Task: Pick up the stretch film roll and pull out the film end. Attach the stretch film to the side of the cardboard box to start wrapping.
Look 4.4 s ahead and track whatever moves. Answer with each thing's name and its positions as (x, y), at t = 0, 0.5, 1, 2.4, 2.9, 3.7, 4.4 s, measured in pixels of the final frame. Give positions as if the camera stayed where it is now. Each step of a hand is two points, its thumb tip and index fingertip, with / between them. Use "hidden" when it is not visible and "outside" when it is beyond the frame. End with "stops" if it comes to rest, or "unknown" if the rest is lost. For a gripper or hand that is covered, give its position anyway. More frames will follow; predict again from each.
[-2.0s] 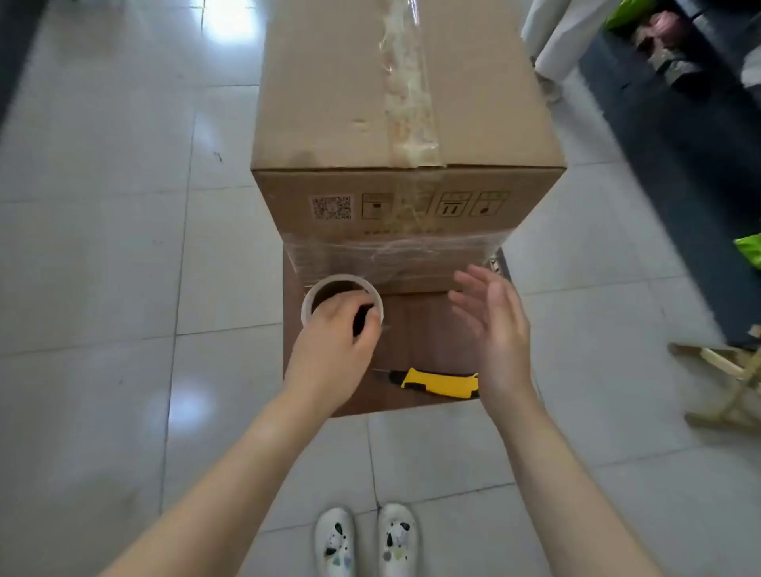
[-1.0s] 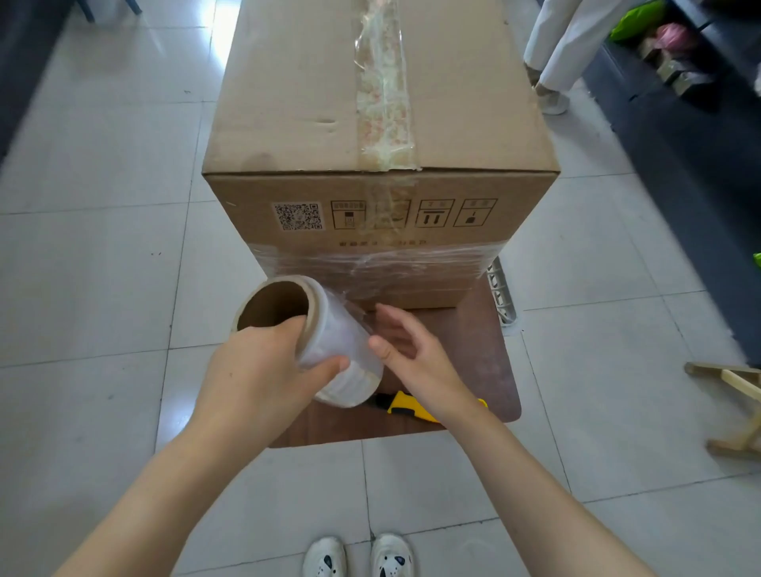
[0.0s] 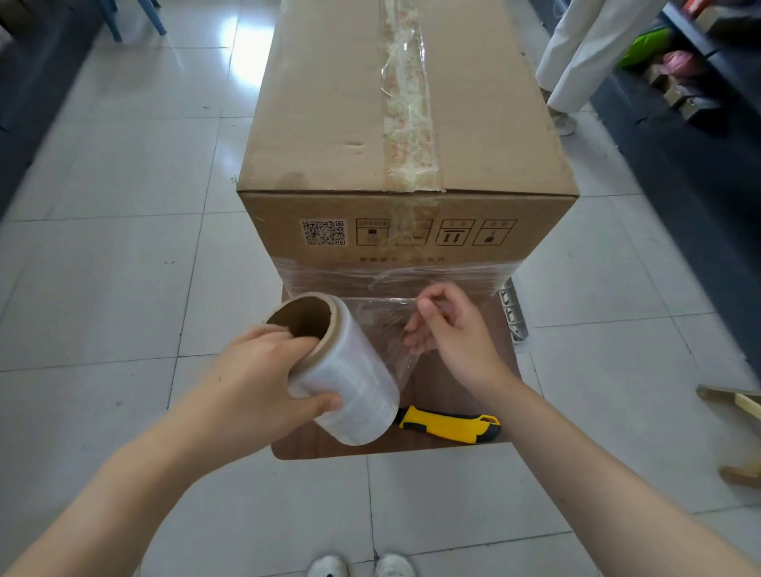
clear stretch film roll: (337, 369) (324, 374) (309, 318) (297, 305) stops
left hand: (345, 395)/(312, 389) (342, 359)/(281, 365) (311, 379)/(313, 351) (291, 357)/(292, 332) (294, 363)/(298, 334) (318, 335)/(300, 328) (342, 335)/(313, 324)
right hand: (421, 301)/(417, 306) (431, 288)/(427, 292) (448, 286)/(446, 284) (452, 280)/(434, 286) (441, 286)/(434, 283) (485, 263)/(434, 272) (475, 260)/(421, 264)

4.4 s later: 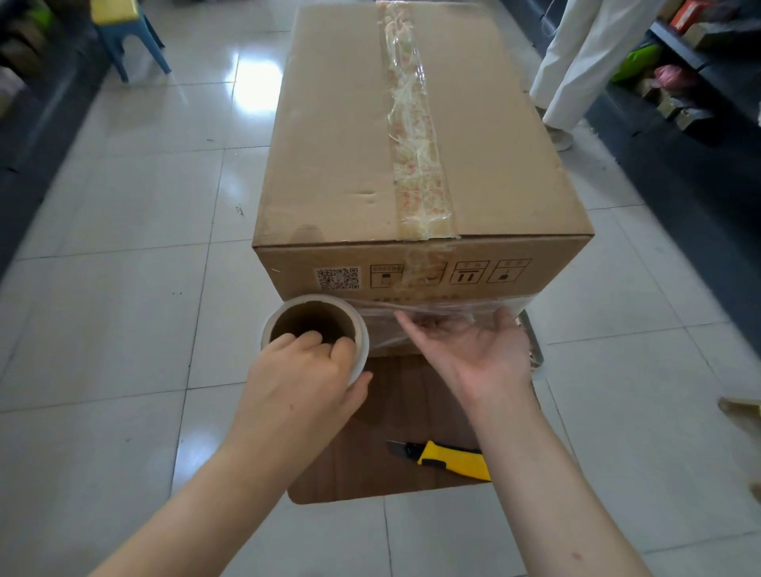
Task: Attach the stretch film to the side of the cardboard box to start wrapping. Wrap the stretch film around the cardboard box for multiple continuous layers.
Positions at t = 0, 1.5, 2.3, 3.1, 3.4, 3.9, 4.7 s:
clear stretch film roll: (316, 350) (262, 349) (252, 295) (251, 293) (249, 282) (252, 277) (267, 239)
left hand: (359, 382)/(330, 372) (236, 389)/(237, 372) (217, 317)/(198, 294) (237, 331)/(220, 275) (220, 321)/(213, 258) (244, 308)/(228, 261) (210, 256)/(225, 226)
right hand: (489, 297)/(433, 300) (287, 391)/(273, 376) (232, 352)/(244, 337) (279, 351)/(260, 341) (279, 344)/(265, 324) (276, 332)/(271, 305) (249, 274)/(270, 273)

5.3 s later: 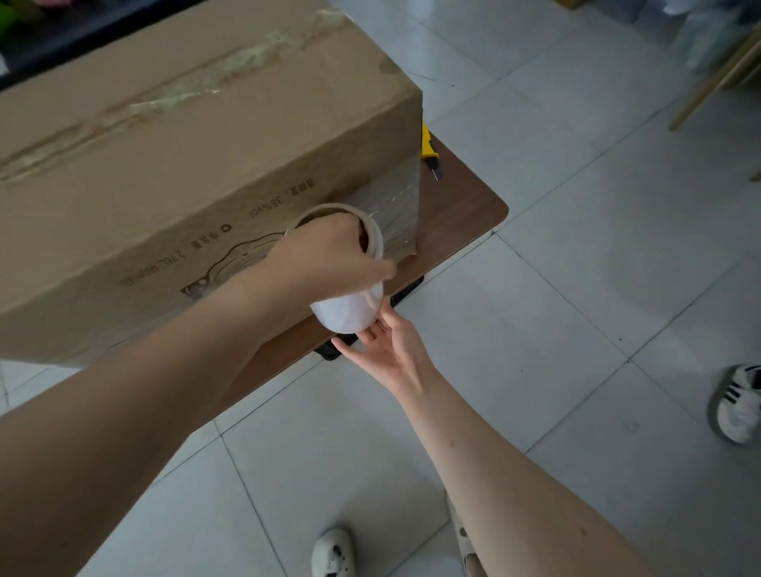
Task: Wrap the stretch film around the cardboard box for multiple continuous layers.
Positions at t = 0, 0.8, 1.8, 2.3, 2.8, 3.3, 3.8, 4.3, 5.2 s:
clear stretch film roll: (340, 270) (287, 299) (171, 370) (113, 395) (96, 407) (75, 417) (16, 400) (9, 369) (16, 308)
left hand: (395, 254)/(355, 262) (310, 321)/(277, 308) (129, 425)/(108, 411) (91, 422)/(49, 419) (82, 450)/(27, 445) (76, 435)/(2, 445) outside outside outside
right hand: (379, 299)/(361, 297) (331, 323)/(315, 320) (226, 394)/(225, 378) (158, 438)/(177, 409) (160, 423)/(170, 412) (140, 445)/(152, 425) (67, 454)/(81, 418) (46, 401)/(58, 379) (40, 346)/(67, 332)

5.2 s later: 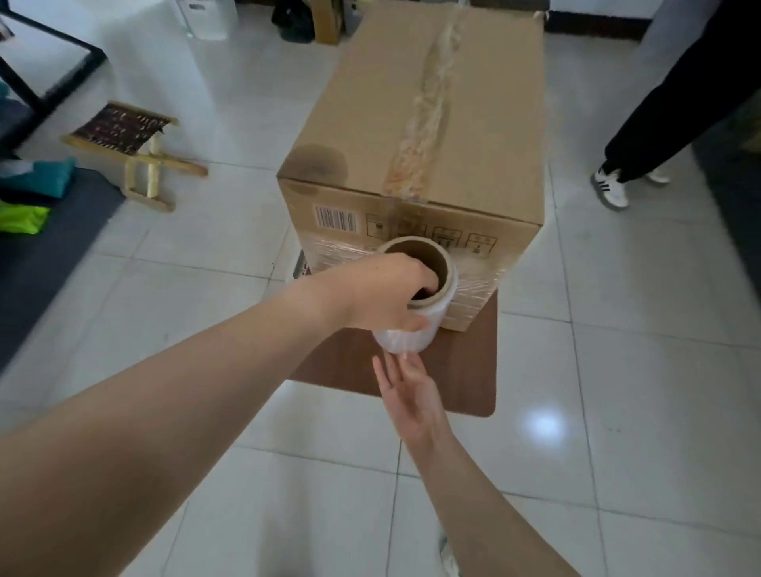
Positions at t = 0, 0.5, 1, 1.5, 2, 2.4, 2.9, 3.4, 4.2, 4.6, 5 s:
clear stretch film roll: (411, 294) (385, 291) (357, 286) (341, 288) (337, 287) (322, 284) (295, 282) (257, 263) (274, 204) (278, 182) (289, 160)
left hand: (430, 319)/(414, 307) (376, 309)/(387, 296) (401, 297)/(347, 282) (372, 292)/(335, 261) (360, 300)/(339, 289) (347, 287)/(313, 262) (282, 292)/(276, 273) (239, 273)/(212, 233) (225, 192)/(250, 178) (253, 155)/(251, 158) (245, 129)/(269, 137)
right hand: (393, 358)/(393, 338) (401, 332)/(381, 318) (346, 339)/(349, 321) (329, 334)/(351, 319) (349, 333)/(348, 317) (325, 328)/(325, 318) (279, 318)/(304, 309) (259, 302)/(265, 294) (269, 247)/(284, 250) (265, 216)/(275, 219) (274, 194)/(296, 210)

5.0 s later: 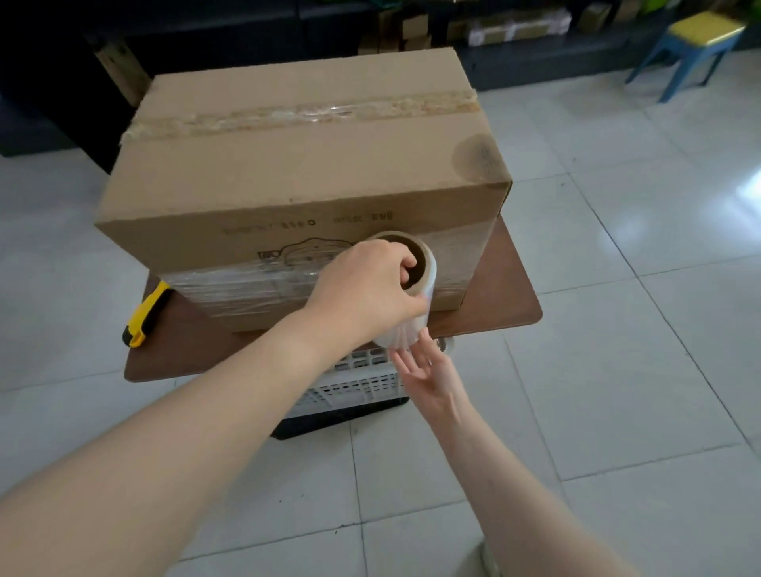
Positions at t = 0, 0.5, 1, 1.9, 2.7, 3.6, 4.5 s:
clear stretch film roll: (395, 290) (359, 293) (326, 295) (263, 305) (208, 310) (141, 315) (119, 272)
left hand: (424, 290)/(419, 266) (359, 293)/(364, 289) (356, 285)/(340, 281) (243, 316)/(224, 311) (184, 326)/(150, 307) (89, 331)/(88, 321) (60, 271)/(67, 257)
right hand: (417, 328)/(404, 325) (362, 350)/(363, 341) (351, 332)/(346, 329) (300, 339)/(289, 336) (248, 345)/(239, 339) (173, 354)/(179, 349) (128, 315)/(157, 308)

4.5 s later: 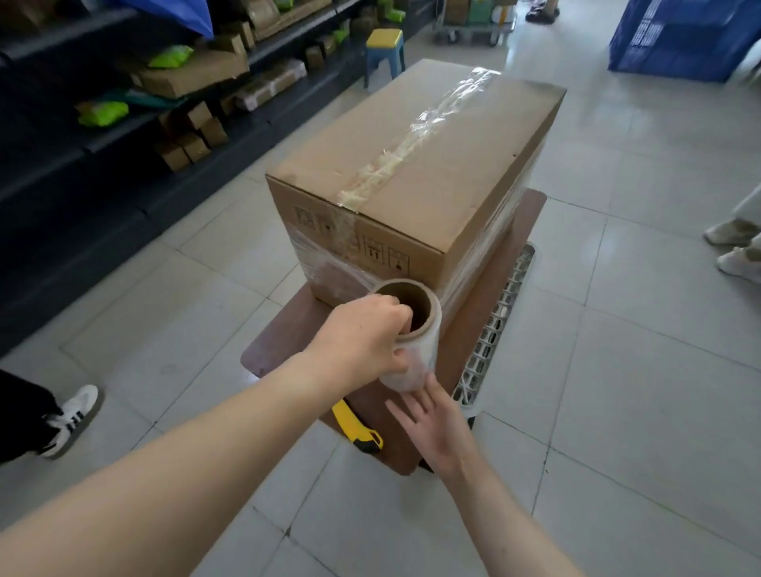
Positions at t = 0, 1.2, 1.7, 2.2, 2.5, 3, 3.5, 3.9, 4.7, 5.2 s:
clear stretch film roll: (404, 334) (344, 302) (309, 284) (284, 270) (268, 260) (265, 244) (284, 217) (299, 203) (341, 182) (357, 175)
left hand: (405, 349)/(399, 333) (305, 294)/(328, 298) (282, 283)/(284, 281) (251, 260)/(265, 252) (247, 256)/(251, 252) (224, 236)/(227, 228) (259, 203)/(256, 193) (273, 182)/(283, 183) (317, 152)/(330, 155) (338, 142)/(345, 146)
right hand: (422, 372)/(411, 365) (357, 349)/(356, 340) (298, 338)/(305, 322) (280, 316)/(286, 305) (251, 295)/(266, 288) (256, 280)/(268, 278) (259, 240)/(277, 251) (284, 238)/(295, 233) (318, 213)/(331, 213) (338, 207)/(347, 216)

